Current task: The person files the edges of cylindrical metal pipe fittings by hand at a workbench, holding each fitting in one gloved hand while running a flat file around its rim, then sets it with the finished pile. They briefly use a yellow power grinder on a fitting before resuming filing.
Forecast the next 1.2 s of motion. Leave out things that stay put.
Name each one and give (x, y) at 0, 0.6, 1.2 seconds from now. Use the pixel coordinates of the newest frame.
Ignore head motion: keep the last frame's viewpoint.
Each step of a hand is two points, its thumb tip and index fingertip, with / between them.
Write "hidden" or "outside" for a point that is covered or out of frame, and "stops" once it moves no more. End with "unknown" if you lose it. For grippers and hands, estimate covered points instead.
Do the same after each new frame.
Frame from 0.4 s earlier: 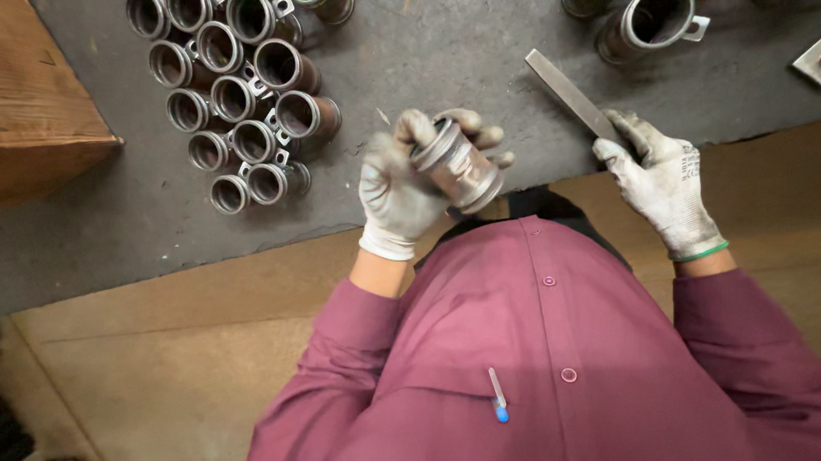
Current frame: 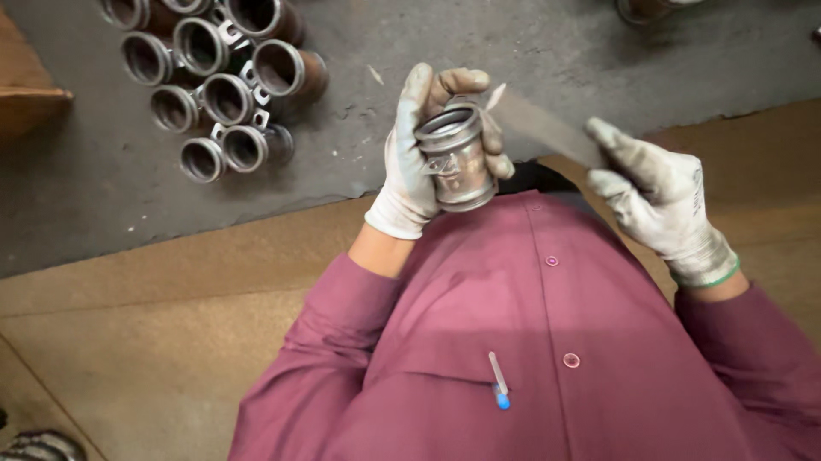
cylindrical metal pipe fitting: (457, 159) (475, 187) (456, 156)
flat metal file: (564, 138) (541, 156) (619, 93)
left hand: (414, 71)/(479, 82) (456, 95)/(513, 123) (400, 71)/(476, 84)
right hand: (599, 167)/(601, 128) (579, 169)/(544, 132) (651, 137)/(659, 93)

